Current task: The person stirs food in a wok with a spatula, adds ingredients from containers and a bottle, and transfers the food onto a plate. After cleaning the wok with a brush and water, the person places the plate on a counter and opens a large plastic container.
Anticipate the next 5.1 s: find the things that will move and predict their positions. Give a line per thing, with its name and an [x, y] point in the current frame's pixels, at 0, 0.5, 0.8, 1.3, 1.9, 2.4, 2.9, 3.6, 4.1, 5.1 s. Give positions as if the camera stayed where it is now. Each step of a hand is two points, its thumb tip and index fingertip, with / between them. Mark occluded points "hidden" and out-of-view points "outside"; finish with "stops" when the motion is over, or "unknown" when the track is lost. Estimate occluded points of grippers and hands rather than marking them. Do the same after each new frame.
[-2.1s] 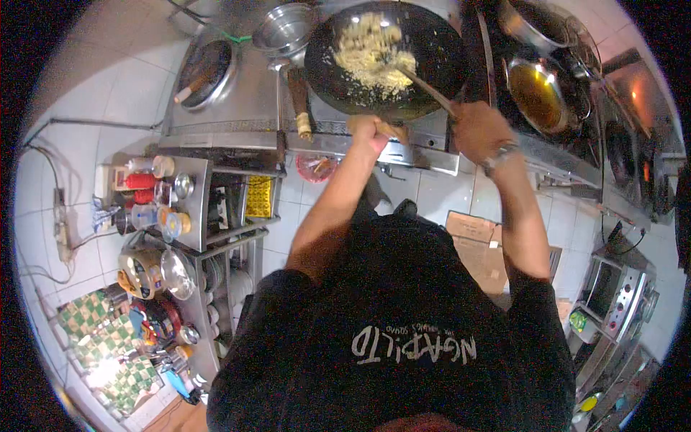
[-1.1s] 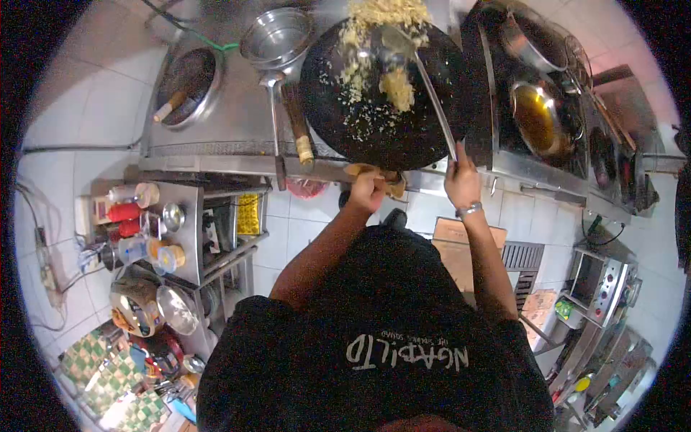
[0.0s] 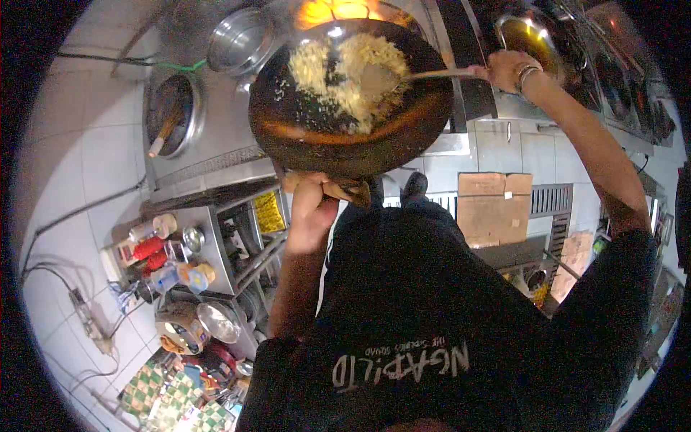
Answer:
large black wok: [351, 99] [361, 66] [360, 52] [356, 76] [361, 75] [359, 39] [360, 61] [362, 50] [356, 33] [356, 33]
long metal spatula: [432, 75] [417, 62] [409, 45] [402, 52] [424, 70] [380, 52] [403, 58] [394, 46] [430, 78] [391, 54]
brown cloth: [337, 188] [361, 136] [362, 116] [381, 156] [377, 163] [375, 102] [389, 156] [370, 130] [383, 169] [407, 167]
left hand: [332, 152]/[336, 141] [362, 145]/[360, 128] [371, 122]/[371, 117] [377, 152]/[375, 150] [376, 148]/[377, 148] [370, 84]/[376, 82] [389, 148]/[389, 146] [367, 123]/[370, 128] [383, 169]/[389, 164] [411, 171]/[416, 173]
right hand: [480, 68]/[489, 67] [446, 65]/[457, 62] [432, 50]/[441, 48] [450, 89]/[448, 79] [475, 95]/[462, 73] [415, 66]/[414, 63] [444, 97]/[441, 84] [427, 98]/[425, 72] [474, 116]/[473, 109] [402, 59]/[426, 63]

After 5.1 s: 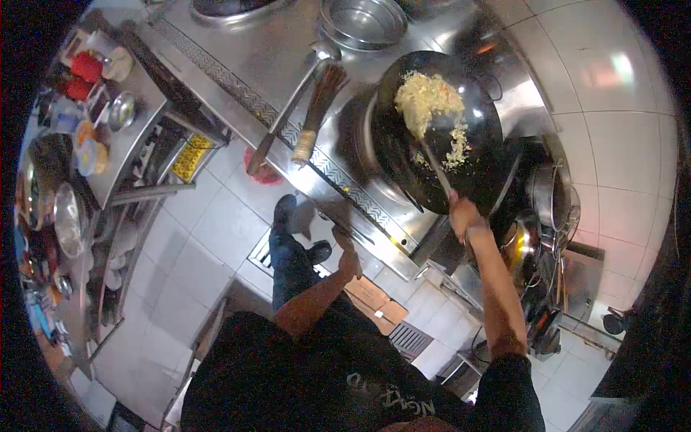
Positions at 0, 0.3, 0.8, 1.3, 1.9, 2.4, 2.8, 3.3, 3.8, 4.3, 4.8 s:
long metal spatula: [437, 170] [456, 157] [468, 155] [473, 214] [456, 175] [456, 183] [442, 209] [441, 193] [441, 193] [448, 200] [403, 173]
brown cloth: [347, 246] [336, 251] [293, 307] outside outside [168, 299] [216, 249] [189, 264] [169, 316] [191, 277] [272, 189]
left hand: [346, 251]/[350, 257] [344, 246]/[352, 244] [296, 332]/[284, 318] outside outside [153, 347]/[147, 311] [204, 246]/[217, 244] [174, 270]/[179, 256] [160, 320]/[154, 295] [168, 293]/[176, 265] [267, 196]/[278, 181]
right hand: [453, 191]/[458, 207] [456, 186]/[458, 197] [482, 199]/[488, 189] [477, 273]/[481, 269] [461, 214]/[465, 192] [430, 229]/[436, 234] [418, 242]/[416, 254] [349, 266]/[357, 247] [345, 261]/[352, 262] [428, 243]/[423, 252] [385, 235]/[349, 259]

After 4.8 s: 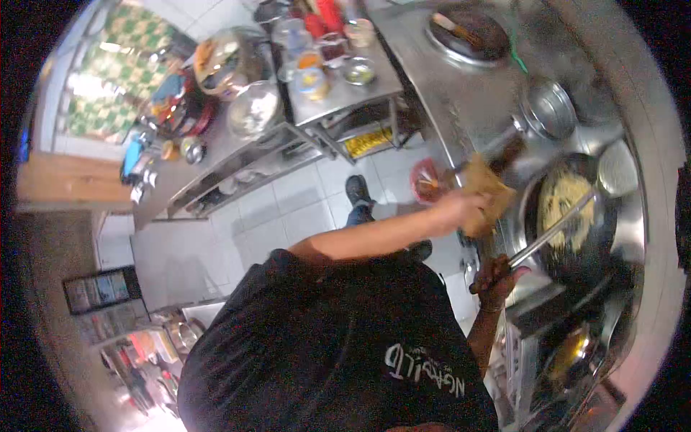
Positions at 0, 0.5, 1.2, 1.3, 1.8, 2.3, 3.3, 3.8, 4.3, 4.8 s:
long metal spatula: [553, 230] [213, 95] [222, 112] [224, 108] [235, 103] [242, 99] [217, 105] [257, 95] [383, 113] [413, 124]
brown cloth: [485, 195] [217, 133] [221, 130] [222, 127] [232, 119] [239, 110] [212, 128] [249, 132] [359, 146] [382, 163]
large red squeeze bottle: [329, 13] [329, 13] [329, 13] [329, 13] [329, 13] [329, 13] [327, 13] [476, 44] [663, 227] [654, 203]
small metal spoon: hidden [303, 56] [309, 55] [310, 57] [320, 58] [287, 52] [317, 60] stops
left hand: [484, 197]/[488, 193] [224, 134]/[222, 131] [220, 128]/[224, 126] [220, 126]/[225, 125] [232, 116]/[237, 114] [236, 109]/[244, 104] [211, 130]/[216, 125] [240, 134]/[246, 123] [351, 146]/[343, 129] [369, 167]/[354, 174]
right hand: [528, 263]/[500, 267] [327, 83]/[338, 85] [319, 58]/[323, 59] [320, 58]/[322, 60] [336, 56]/[336, 59] [296, 47]/[297, 45] [330, 7]/[319, 1] outside [645, 207]/[664, 225] [641, 185]/[656, 197]

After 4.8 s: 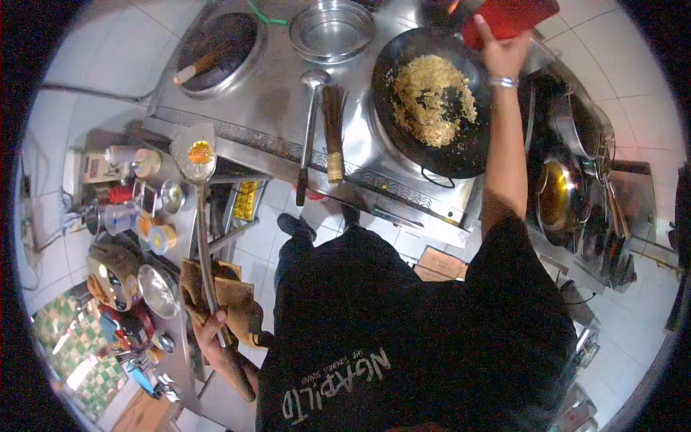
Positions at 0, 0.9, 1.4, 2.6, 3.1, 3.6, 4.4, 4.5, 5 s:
long metal spatula: [205, 265] [204, 275] [182, 280] [162, 332] [157, 324] [153, 323] [153, 313] stops
brown cloth: [225, 300] [224, 308] [199, 313] [173, 351] [167, 339] [161, 335] [158, 318] stops
large red squeeze bottle: [510, 17] [552, 14] [508, 12] [118, 166] stops
small metal spoon: [146, 219] [146, 219] [146, 219] [146, 219] [145, 219] [149, 222] [133, 240] stops
left hand: [220, 318]/[220, 328] [223, 320]/[204, 305] [196, 325]/[179, 298] [176, 356]/[172, 346] [168, 344]/[166, 335] [161, 337]/[160, 329] [159, 321]/[158, 314] stops
right hand: [472, 16]/[506, 7] [516, 13]/[547, 8] [477, 7]/[510, 8] [112, 161]/[113, 169] [140, 215]/[146, 206] [146, 219]/[153, 217] [131, 235]/[135, 235] [130, 237]/[135, 236] [132, 231]/[137, 233]

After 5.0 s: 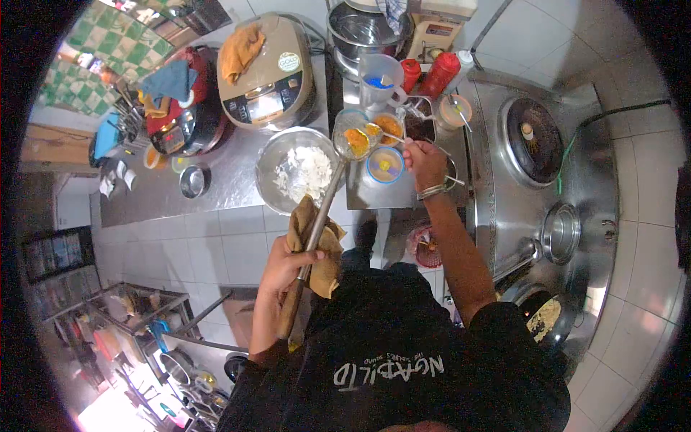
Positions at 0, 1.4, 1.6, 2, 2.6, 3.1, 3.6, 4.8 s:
long metal spatula: [315, 229] [321, 227] [319, 227] [324, 219] [488, 204] [544, 378] [522, 395] [534, 356]
brown cloth: [316, 245] [319, 247] [319, 247] [321, 241] [469, 244] [449, 358] [439, 358] [500, 356]
small metal spoon: [388, 134] [411, 117] [404, 131] [405, 127] hidden hidden hidden hidden
left hand: [320, 252]/[320, 239] [323, 254]/[321, 245] [322, 252]/[322, 242] [328, 246]/[326, 236] [466, 261]/[464, 250] [455, 352]/[457, 350] [443, 360]/[443, 359] [499, 369]/[499, 368]
right hand: [407, 139]/[404, 146] [429, 134]/[427, 139] [412, 143]/[413, 141] [418, 132]/[419, 138] [440, 287]/[425, 281] [513, 389]/[516, 390] [522, 413]/[521, 414] [521, 376]/[521, 374]

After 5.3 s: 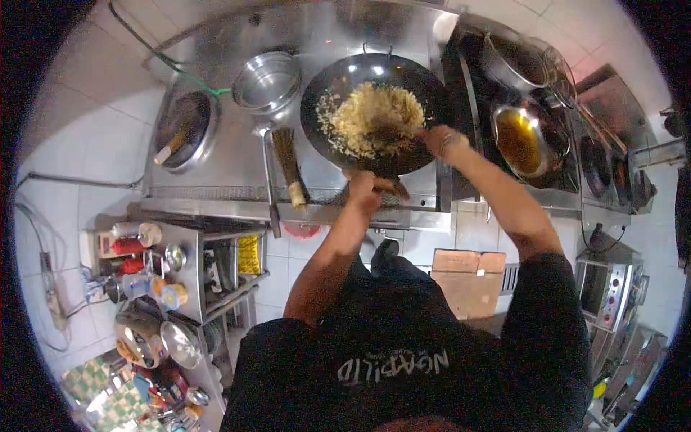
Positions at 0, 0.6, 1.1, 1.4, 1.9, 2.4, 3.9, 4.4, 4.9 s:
large black wok: [375, 116] [372, 135] [377, 125] [378, 122] [379, 119] [375, 103] [369, 116] [373, 109] [374, 123]
long metal spatula: [410, 132] [439, 137] [430, 130] [419, 154] [409, 142] [444, 159] [396, 126] [397, 128] [415, 150]
brown cloth: [380, 185] [373, 204] [388, 197] [385, 198] [382, 202] [370, 174] [363, 178] [382, 175] [389, 213]
left hand: [378, 182]/[383, 178] [371, 191]/[375, 188] [376, 183]/[375, 176] [382, 189]/[381, 186] [372, 189]/[374, 187] [370, 170]/[371, 170] [385, 181]/[387, 183] [393, 170]/[394, 173] [384, 201]/[385, 205]
right hand: [434, 141]/[437, 140] [460, 147]/[476, 149] [456, 142]/[458, 142] [445, 191]/[439, 171] [433, 182]/[428, 164] [477, 175]/[486, 175] [422, 158]/[425, 152] [428, 139]/[430, 139] [430, 192]/[431, 173]

